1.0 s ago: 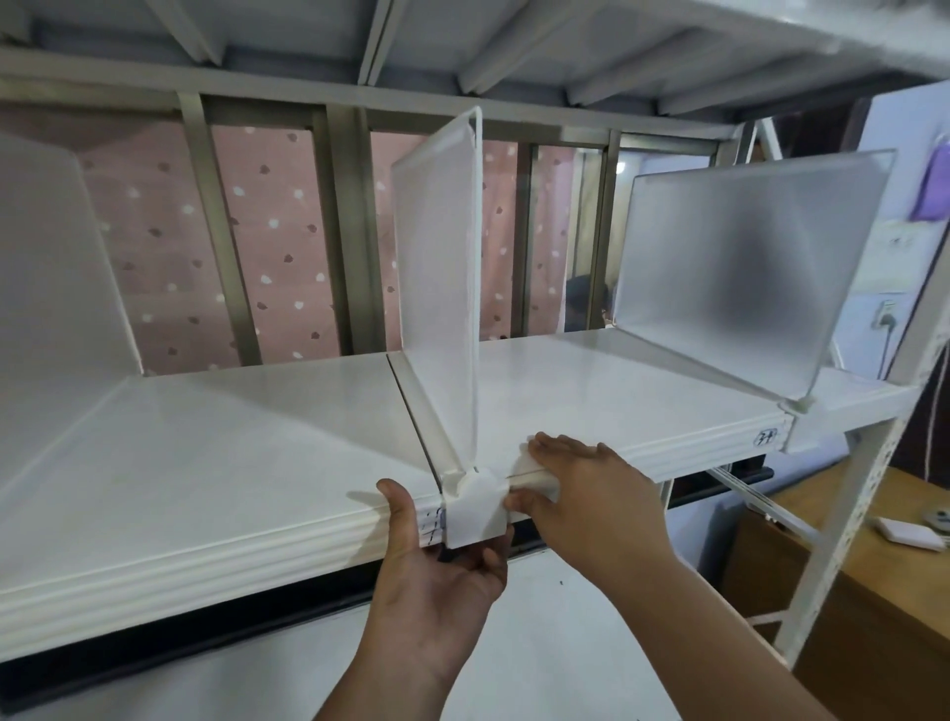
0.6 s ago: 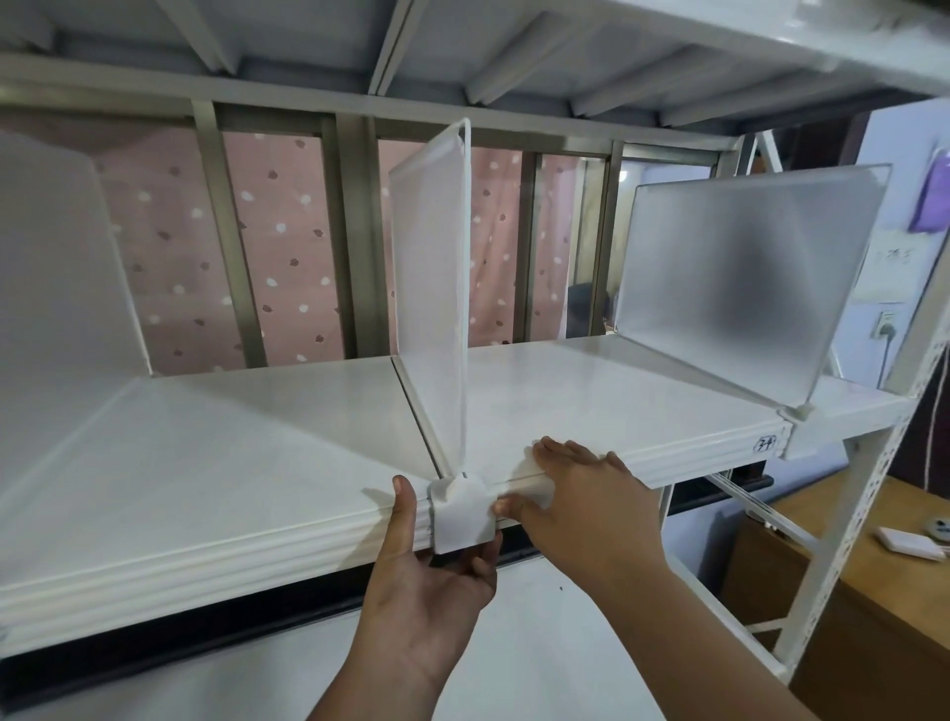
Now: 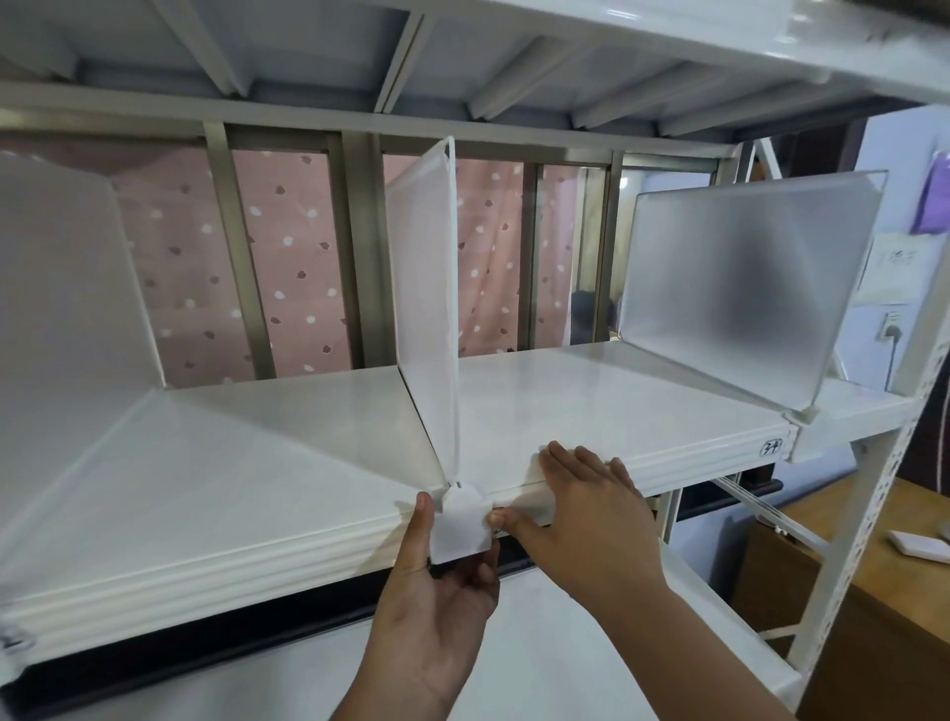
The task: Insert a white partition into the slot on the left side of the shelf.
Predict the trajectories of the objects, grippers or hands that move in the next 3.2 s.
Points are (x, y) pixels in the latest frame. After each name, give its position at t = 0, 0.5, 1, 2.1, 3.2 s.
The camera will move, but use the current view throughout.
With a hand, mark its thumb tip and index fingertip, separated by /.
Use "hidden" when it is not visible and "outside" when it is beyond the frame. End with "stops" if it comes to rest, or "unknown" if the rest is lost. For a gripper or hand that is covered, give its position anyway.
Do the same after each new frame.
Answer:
left hand: (437, 495)/(466, 495) (612, 523)/(623, 542) (780, 437)/(791, 479) (784, 418)/(778, 430) (769, 423)/(772, 428)
right hand: (492, 507)/(542, 469) (634, 472)/(628, 439) (873, 431)/(882, 402) (814, 433)/(806, 396) (784, 440)/(807, 405)

